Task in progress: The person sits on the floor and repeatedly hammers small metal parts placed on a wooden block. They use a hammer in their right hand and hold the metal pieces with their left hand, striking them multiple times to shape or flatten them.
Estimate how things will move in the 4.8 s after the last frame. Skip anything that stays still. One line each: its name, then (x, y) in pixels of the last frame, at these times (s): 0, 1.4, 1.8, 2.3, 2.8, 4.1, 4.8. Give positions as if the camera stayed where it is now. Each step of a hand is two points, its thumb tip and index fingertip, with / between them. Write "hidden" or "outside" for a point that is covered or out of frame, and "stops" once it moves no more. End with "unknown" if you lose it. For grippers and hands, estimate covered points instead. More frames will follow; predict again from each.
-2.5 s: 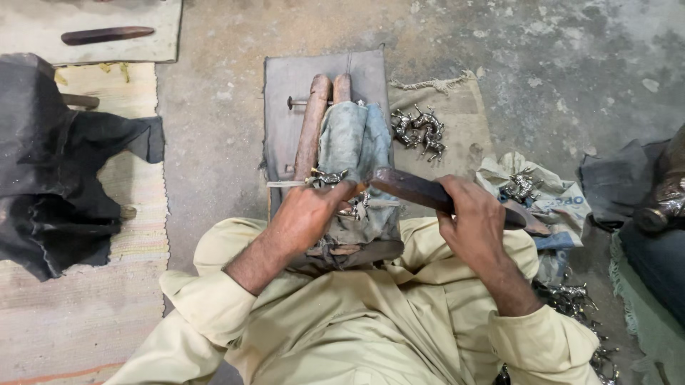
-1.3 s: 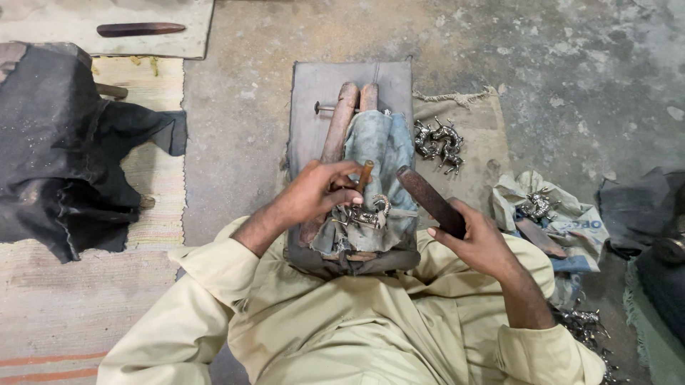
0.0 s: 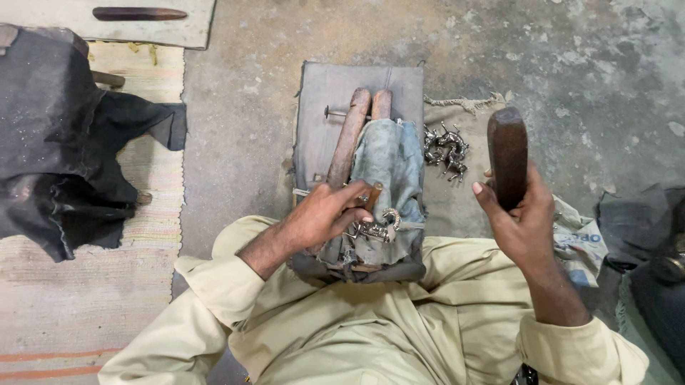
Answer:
long dark wooden mallet stick: (510, 171) (530, 272) (502, 281) (529, 285) (503, 292) (513, 283) (497, 240)
small orange-brown chisel: (370, 201) (417, 267) (428, 267) (419, 285) (402, 287) hidden hidden
left hand: (369, 217)/(368, 191) (409, 280)/(418, 261) (423, 285)/(431, 257) (414, 300)/(424, 274) (397, 305)/(401, 280) (367, 267)/(378, 251) (389, 230)/(381, 218)
right hand: (475, 186)/(491, 171) (518, 274)/(516, 253) (491, 291)/(503, 274) (506, 289)/(520, 275) (498, 297)/(508, 281) (498, 277)/(482, 266) (473, 229)/(469, 219)

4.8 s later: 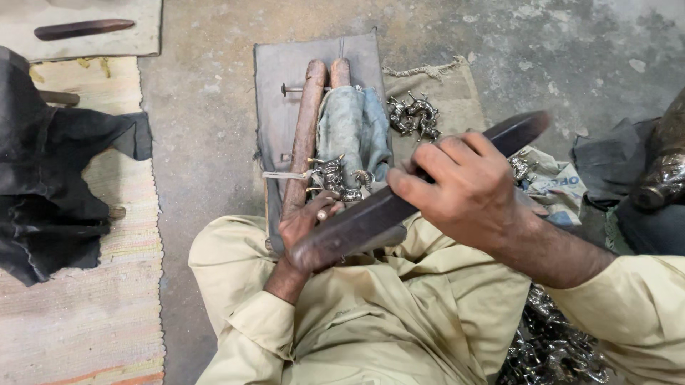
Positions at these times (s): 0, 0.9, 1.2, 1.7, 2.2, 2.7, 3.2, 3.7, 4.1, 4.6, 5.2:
long dark wooden mallet stick: (423, 190) (434, 157) (445, 149) (435, 143) (449, 199) (428, 226) (418, 221) (407, 218) (386, 232) (392, 232) (400, 199)
small orange-brown chisel: hidden hidden hidden hidden (213, 181) (209, 225) (205, 220) (193, 197) (151, 228) (192, 212) (210, 199)
left hand: (339, 207)/(327, 195) (325, 195)/(321, 182) (321, 197)/(315, 183) (310, 191)/(293, 180) (234, 189)/(226, 178) (223, 232)/(218, 217) (222, 231)/(218, 213) (209, 211)/(207, 191) (167, 242)/(167, 221) (208, 234)/(205, 211) (236, 204)/(213, 187)
right hand: (398, 184)/(392, 174) (389, 154)/(383, 154) (390, 162)/(389, 157) (381, 161)/(372, 149) (419, 197)/(422, 196) (402, 222)/(414, 206) (394, 217)/(410, 202) (380, 214)/(395, 204) (360, 229)/(383, 210) (367, 227)/(383, 214) (379, 208)/(374, 187)

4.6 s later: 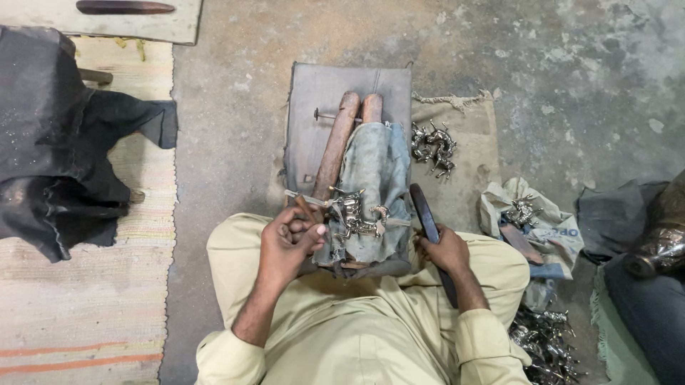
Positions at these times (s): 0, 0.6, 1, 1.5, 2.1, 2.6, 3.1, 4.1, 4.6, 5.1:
long dark wooden mallet stick: (433, 244) (450, 221) (426, 180) (427, 174) (413, 179) (396, 172) (405, 166) (384, 177) (414, 197) (404, 251)
small orange-brown chisel: (308, 212) (338, 208) (335, 228) (318, 224) (317, 235) (309, 234) (307, 236) (305, 239) (268, 229) (325, 239)
left hand: (319, 229)/(315, 212) (353, 213)/(341, 200) (350, 221)/(336, 210) (334, 228)/(320, 222) (333, 236)/(317, 225) (328, 239)/(312, 228) (321, 242)/(302, 227) (318, 247)/(303, 229) (286, 237)/(274, 223) (324, 254)/(330, 222)
right hand: (416, 238)/(426, 229) (435, 226)/(429, 209) (421, 182)/(414, 156) (430, 190)/(408, 160) (409, 197)/(386, 174) (389, 183)/(368, 170) (388, 176)/(369, 164) (386, 187)/(369, 173) (408, 214)/(392, 190) (390, 275)/(387, 253)

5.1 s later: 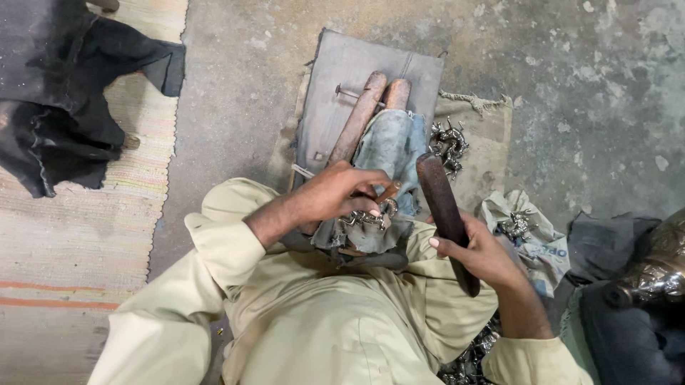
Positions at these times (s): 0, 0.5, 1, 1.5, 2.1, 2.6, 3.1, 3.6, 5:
long dark wooden mallet stick: (448, 224) (461, 235) (467, 234) (469, 245) (469, 257) (482, 263) (446, 267) (450, 259) (450, 270)
small orange-brown chisel: (383, 197) (389, 210) (393, 212) (393, 219) (394, 225) (393, 227) (387, 232) (385, 228) (382, 220)
left hand: (380, 211)/(391, 181) (382, 224)/(392, 201) (384, 227)/(394, 204) (383, 236)/(395, 213) (382, 235)/(399, 218) (376, 235)/(397, 219) (373, 242)/(392, 223) (376, 245)/(389, 222) (372, 237)/(387, 214)
right hand: (432, 244)/(429, 223) (456, 246)/(468, 221) (463, 240)/(476, 220) (464, 251)/(477, 229) (461, 264)/(475, 243) (456, 266)/(473, 250) (443, 278)/(456, 256) (440, 269)/(460, 252) (431, 282)/(446, 269)

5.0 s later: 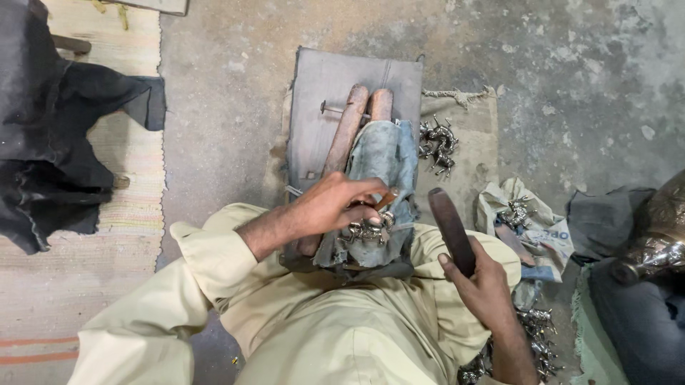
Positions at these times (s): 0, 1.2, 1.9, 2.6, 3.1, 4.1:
long dark wooden mallet stick: (458, 246) (476, 263) (445, 271) (430, 285) (429, 287) (418, 287)
small orange-brown chisel: (383, 201) (392, 226) (384, 231) (374, 240) (367, 242) (363, 234)
left hand: (376, 219)/(387, 194) (377, 236)/(397, 220) (370, 240)/(391, 224) (358, 242)/(380, 232) (349, 241)/(371, 237) (352, 245)/(373, 225)
right hand: (440, 260)/(453, 246) (451, 270)/(473, 251) (444, 274)/(463, 256) (427, 290)/(445, 273) (421, 297)/(440, 279) (396, 297)/(414, 279)

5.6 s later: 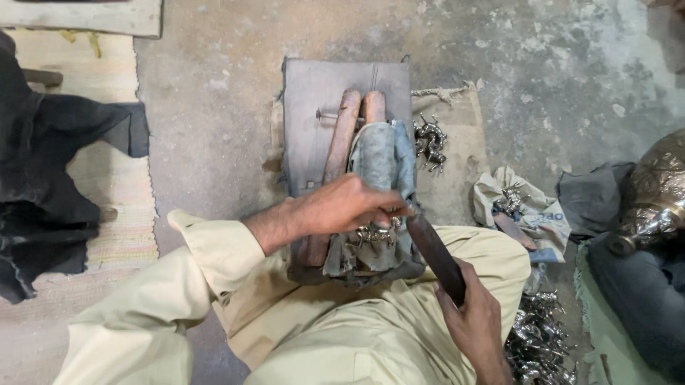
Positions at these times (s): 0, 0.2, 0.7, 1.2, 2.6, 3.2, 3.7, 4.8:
long dark wooden mallet stick: (446, 272) (440, 272) (470, 260) (452, 256) (457, 210) (466, 141) (461, 122) (452, 128)
small orange-brown chisel: (397, 213) (398, 217) (402, 221) (397, 223) (371, 212) (360, 218) (353, 218) (353, 211)
left hand: (386, 226)/(403, 208) (390, 230)/(403, 207) (372, 226)/(404, 211) (371, 227)/(404, 213) (386, 212)/(370, 203) (379, 214)/(358, 207) (371, 213)/(352, 209) (370, 215)/(350, 205)
right hand: (439, 288)/(453, 260) (423, 283)/(436, 261) (454, 264)/(482, 245) (446, 270)/(466, 241) (447, 229)/(446, 211) (457, 148)/(445, 140) (448, 134)/(437, 126) (451, 146)/(432, 126)

